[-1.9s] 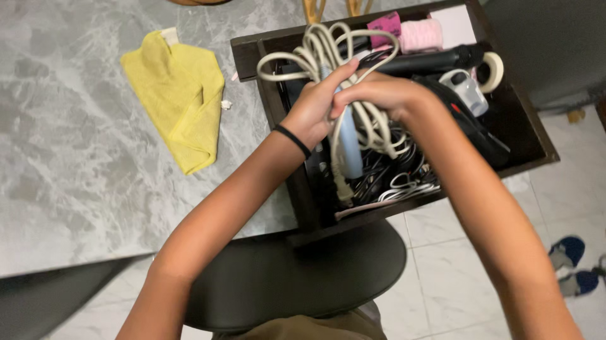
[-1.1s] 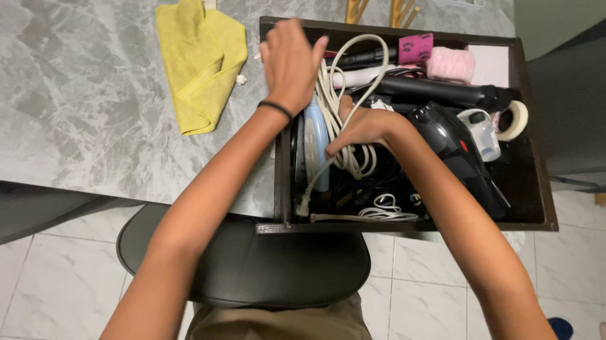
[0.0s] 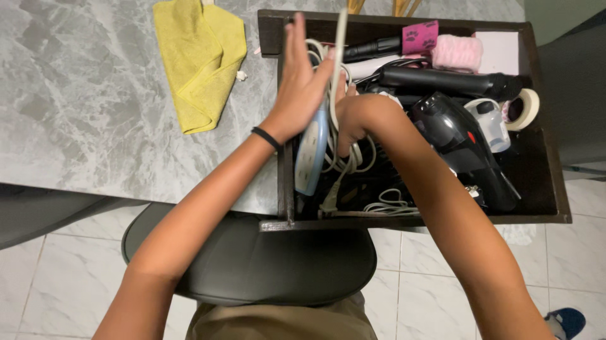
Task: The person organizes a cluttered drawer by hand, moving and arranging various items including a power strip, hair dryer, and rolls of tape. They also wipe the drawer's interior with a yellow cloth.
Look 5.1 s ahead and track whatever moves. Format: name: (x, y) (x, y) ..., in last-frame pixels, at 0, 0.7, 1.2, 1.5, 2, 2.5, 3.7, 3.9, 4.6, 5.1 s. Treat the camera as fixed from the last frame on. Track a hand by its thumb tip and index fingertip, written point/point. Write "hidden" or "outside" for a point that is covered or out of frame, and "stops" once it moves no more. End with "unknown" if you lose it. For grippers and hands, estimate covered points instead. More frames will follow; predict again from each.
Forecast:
small pinkish tape roll: hidden hidden hidden hidden hidden hidden (369, 81) (400, 75) (494, 69) (561, 90)
left hand: (330, 54)/(295, 15) (322, 61)/(317, 18) (343, 61)/(340, 6) (338, 60)/(322, 55) (359, 82)/(351, 82) (362, 78)/(346, 84) (359, 90)/(375, 60) (352, 88)/(374, 65) (376, 87)/(359, 85) (357, 100)/(345, 91)
right hand: (351, 154)/(352, 81) (320, 130)/(352, 78) (318, 119)/(348, 77) (326, 131)/(345, 95) (367, 102)/(348, 84) (360, 114)/(367, 86) (379, 111)/(385, 59) (401, 74)/(411, 60) (509, 54)/(500, 44) (580, 78)/(576, 68)

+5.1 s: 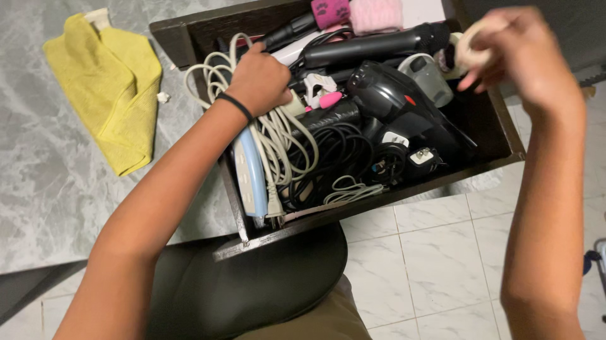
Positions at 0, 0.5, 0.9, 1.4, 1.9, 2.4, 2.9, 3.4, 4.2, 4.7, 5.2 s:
blue power strip with coiled white cord: (254, 146) (261, 154) (251, 129) (251, 129) (242, 135) (225, 137) (219, 144) (222, 143) (222, 154) (231, 159) (237, 155)
small pinkish tape roll: (476, 45) (374, 89) (469, 101) (473, 123) (462, 131) stops
left hand: (284, 94)/(269, 87) (314, 55)/(317, 40) (439, 81)/(446, 65) (456, 82)/(467, 64) (287, 70)/(272, 63) (247, 54)/(213, 0) (183, 72)/(110, 42) (197, 64)/(192, 46) (211, 75)/(164, 38) (225, 72)/(194, 39) (230, 118)/(203, 74)
right hand: (485, 34)/(481, 22) (375, 85)/(372, 64) (481, 95)/(494, 77) (468, 115)/(495, 78) (297, 129)/(317, 103) (259, 142)/(266, 104) (227, 134)/(278, 79) (234, 146)/(256, 95) (229, 70)/(250, 46) (233, 72)/(251, 35) (227, 93)/(232, 65)

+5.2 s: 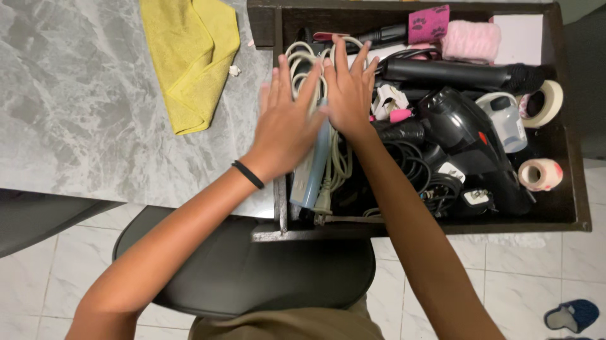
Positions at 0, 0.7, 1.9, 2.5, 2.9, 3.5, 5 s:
blue power strip with coiled white cord: (318, 146) (316, 146) (307, 165) (317, 132) (319, 132) (326, 126) (324, 154)
left hand: (325, 109)/(311, 62) (332, 58)/(314, 27) (350, 104)/(323, 47) (338, 129)/(316, 81) (335, 130)/(311, 81) (352, 133)/(331, 84) (323, 94)/(306, 41)
right hand: (315, 84)/(326, 58) (329, 66)/(332, 48) (318, 145)/(331, 101) (310, 169)/(328, 123) (315, 172)/(324, 121) (333, 204)/(336, 142) (399, 129)/(451, 117)

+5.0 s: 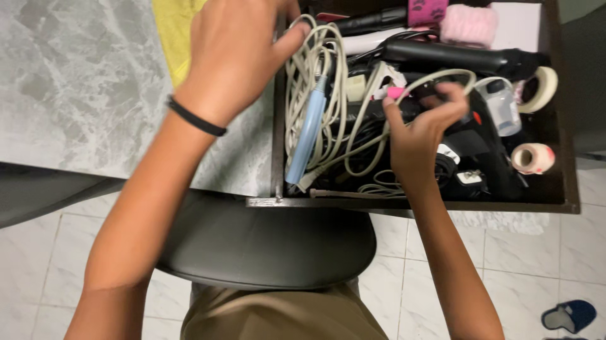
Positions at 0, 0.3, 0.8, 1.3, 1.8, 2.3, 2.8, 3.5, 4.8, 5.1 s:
blue power strip with coiled white cord: (312, 115) (312, 113) (318, 119) (321, 128) (324, 113) (318, 111) (309, 125) (318, 126) (311, 139) (314, 138)
black roll of plastic bags: (369, 111) (369, 111) (369, 111) (369, 111) (369, 111) (369, 111) (369, 111) (369, 111) (355, 107) (358, 106)
left hand: (313, 54)/(297, 1) (325, 58)/outside (318, 59)/(308, 17) (335, 101)/(323, 52) (333, 115)/(314, 48) (325, 112)/(307, 49) (339, 79)/(284, 11) (369, 63)/(342, 7) (335, 71)/(355, 31) (341, 66)/(358, 30)
right hand: (388, 99)/(437, 85) (415, 102)/(453, 94) (366, 75)/(386, 47) (350, 87)/(358, 63) (356, 83)/(368, 89) (344, 92)/(343, 113) (329, 121)/(351, 86) (322, 136)/(342, 90) (353, 141)/(347, 112) (361, 140)/(366, 112)

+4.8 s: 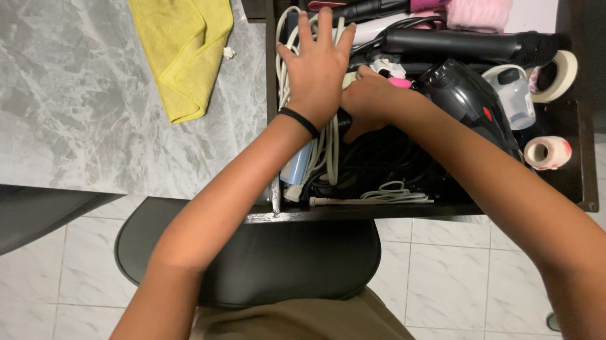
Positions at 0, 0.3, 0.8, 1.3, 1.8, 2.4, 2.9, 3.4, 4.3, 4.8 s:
blue power strip with coiled white cord: (303, 146) (306, 145) (309, 145) (308, 144) (306, 158) (310, 147) (315, 137) (306, 137) (306, 116) (321, 127)
black roll of plastic bags: (348, 118) (352, 117) (378, 116) (361, 116) (399, 111) (372, 114) (386, 134) stops
left hand: (327, 68)/(348, 21) (334, 62)/(352, 20) (349, 70)/(351, 71) (359, 68)/(364, 22) (365, 79)/(353, 27) (358, 72)/(383, 16) (338, 56)/(304, 9) (352, 39)/outside (337, 17)/(337, 4) (317, 14)/outside
right hand: (349, 147)/(342, 112) (359, 147)/(364, 114) (395, 143)/(368, 104) (359, 138)/(356, 94) (344, 121)/(349, 98) (386, 127)/(383, 99) (322, 101)/(347, 52) (313, 113)/(297, 79) (311, 100)/(336, 53) (379, 69)/(404, 31)

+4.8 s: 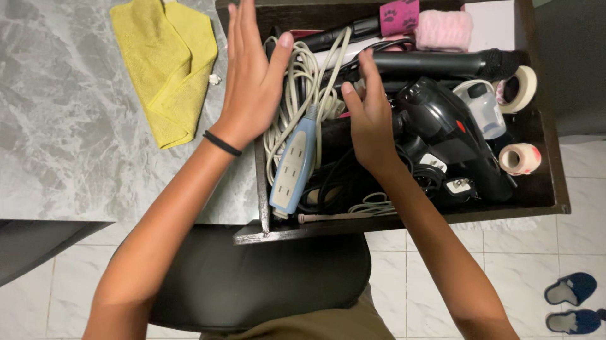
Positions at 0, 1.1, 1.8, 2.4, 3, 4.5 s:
blue power strip with coiled white cord: (298, 140) (285, 147) (279, 162) (293, 156) (301, 133) (299, 137)
left hand: (287, 42)/outside (219, 59)/(216, 31) (232, 66)/(223, 35) (317, 65)/(308, 47) (324, 24)/(307, 32) (314, 42)/(304, 27)
right hand: (347, 87)/(367, 54) (320, 100)/(341, 68) (242, 114)/(263, 58) (254, 110)/(250, 69) (312, 50)/(355, 16) (313, 39)/(308, 35)

